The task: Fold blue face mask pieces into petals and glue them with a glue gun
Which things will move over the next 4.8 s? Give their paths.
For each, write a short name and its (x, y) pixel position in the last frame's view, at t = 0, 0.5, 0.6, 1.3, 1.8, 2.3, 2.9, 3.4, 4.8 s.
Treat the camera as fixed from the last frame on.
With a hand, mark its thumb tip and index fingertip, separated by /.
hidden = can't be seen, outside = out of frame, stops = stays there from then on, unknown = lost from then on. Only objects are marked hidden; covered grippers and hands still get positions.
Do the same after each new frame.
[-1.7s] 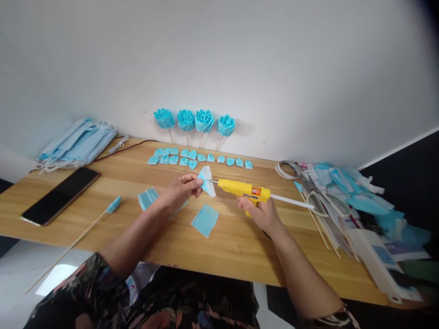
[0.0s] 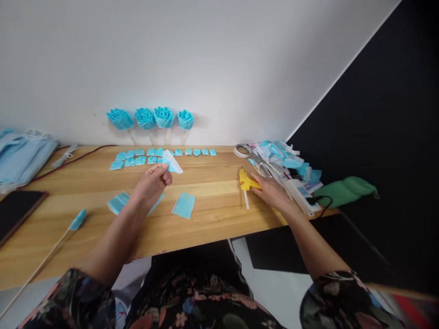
right hand: (254, 186)/(252, 173) (185, 182)/(186, 173) (176, 176)/(180, 170) (167, 161)/(174, 164) (171, 161)/(175, 164) (172, 164)/(174, 159) (175, 162)/(175, 157) (178, 162)/(181, 166) (172, 166)/(175, 168)

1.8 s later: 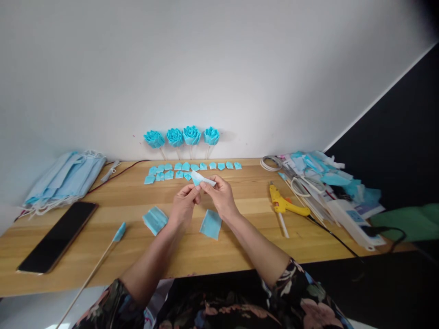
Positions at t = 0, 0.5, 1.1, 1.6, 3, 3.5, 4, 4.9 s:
left hand: (201, 185)/(198, 192) (196, 183)/(192, 190) (197, 183)/(192, 190) (199, 184)/(197, 193) (197, 184)/(197, 186) (194, 183)/(192, 184) (191, 186)/(187, 180) (199, 187)/(193, 190)
right hand: (200, 182)/(203, 183) (201, 185)/(201, 178) (204, 183)/(203, 177) (206, 182)/(208, 185) (200, 186)/(203, 188) (199, 188)/(204, 191) (202, 186)/(207, 190) (202, 186)/(204, 172)

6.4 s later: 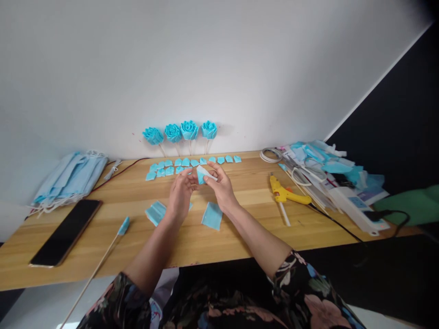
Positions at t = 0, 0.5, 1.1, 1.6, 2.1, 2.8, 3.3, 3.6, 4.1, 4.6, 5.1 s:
yellow hot glue gun: (281, 193) (281, 193) (281, 193) (281, 193) (281, 193) (280, 189) (249, 160) (241, 171) (238, 175) stops
folded blue and white mask petal: (204, 175) (201, 176) (213, 187) (216, 193) (214, 191) (209, 187) stops
left hand: (189, 172)/(193, 171) (200, 179)/(197, 184) (210, 188)/(206, 193) (214, 193)/(210, 196) (213, 188)/(213, 192) (208, 183)/(207, 188) (206, 181)/(205, 189) stops
right hand: (204, 176)/(207, 163) (212, 167)/(211, 156) (228, 176)/(221, 170) (218, 182)/(218, 185) (223, 180)/(220, 180) (292, 194)/(284, 184) (245, 169)/(239, 173) (240, 177)/(235, 186) (235, 180)/(235, 188) (234, 181)/(236, 190) (234, 183)/(238, 193)

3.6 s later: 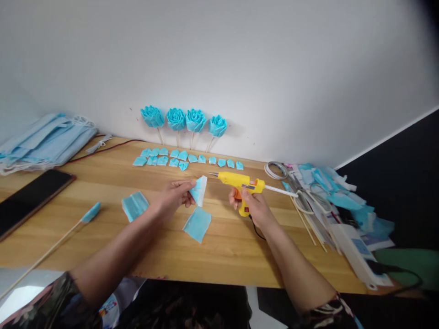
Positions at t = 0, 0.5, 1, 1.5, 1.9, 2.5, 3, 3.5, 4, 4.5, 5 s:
yellow hot glue gun: (243, 182) (239, 185) (238, 185) (238, 186) (244, 187) (234, 192) (233, 192) (232, 193) (245, 181) (274, 205) (274, 205)
folded blue and white mask petal: (200, 190) (199, 190) (199, 191) (200, 190) (194, 182) (191, 176) (192, 177) (193, 178) (192, 176) (199, 185) (200, 183)
left hand: (200, 183)/(196, 194) (199, 183)/(195, 193) (199, 183)/(196, 193) (198, 182)/(197, 191) (192, 176)/(191, 184) (188, 170)/(189, 180) (190, 172)/(190, 182) (192, 172)/(190, 183) (191, 171)/(189, 183) (196, 178)/(195, 189) (197, 179)/(198, 187)
right hand: (241, 189)/(232, 197) (234, 190)/(231, 199) (232, 191)/(231, 201) (231, 193)/(233, 204) (239, 193)/(231, 200) (228, 201)/(230, 211) (226, 201)/(230, 211) (225, 202)/(232, 210) (239, 187)/(241, 188) (286, 197)/(277, 182) (205, 191)/(203, 192)

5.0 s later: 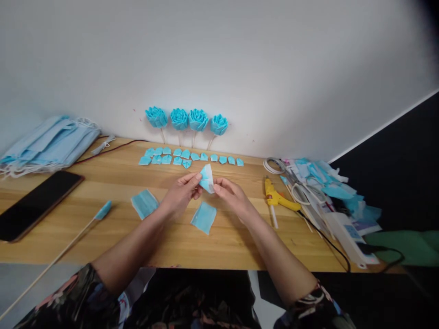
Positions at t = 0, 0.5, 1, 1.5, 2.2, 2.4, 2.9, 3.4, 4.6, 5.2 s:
left hand: (205, 175)/(204, 182) (207, 178)/(208, 178) (206, 179)/(202, 188) (210, 183)/(207, 190) (202, 173)/(197, 183) (205, 176)/(200, 185) (206, 176)/(203, 186) (206, 178)/(200, 182) (210, 181)/(201, 185) (211, 182)/(204, 186)
right hand: (212, 185)/(209, 186) (208, 185)/(214, 189) (209, 186)/(211, 188) (211, 186)/(212, 166) (226, 175)/(226, 163) (217, 183)/(213, 176) (215, 185)/(209, 188) (216, 183)/(214, 177) (212, 186)/(209, 186) (210, 186)/(211, 182)

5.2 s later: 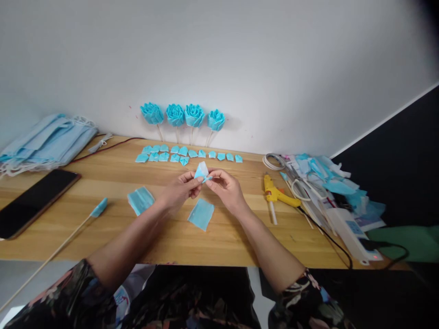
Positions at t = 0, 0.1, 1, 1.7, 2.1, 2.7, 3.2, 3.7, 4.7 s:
right hand: (206, 182)/(207, 178) (207, 181)/(209, 175) (209, 181)/(210, 176) (207, 182)/(207, 183) (209, 179)/(210, 180) (208, 180)/(211, 180) (208, 179)/(213, 168) (208, 181)/(215, 155) (209, 179)/(214, 156)

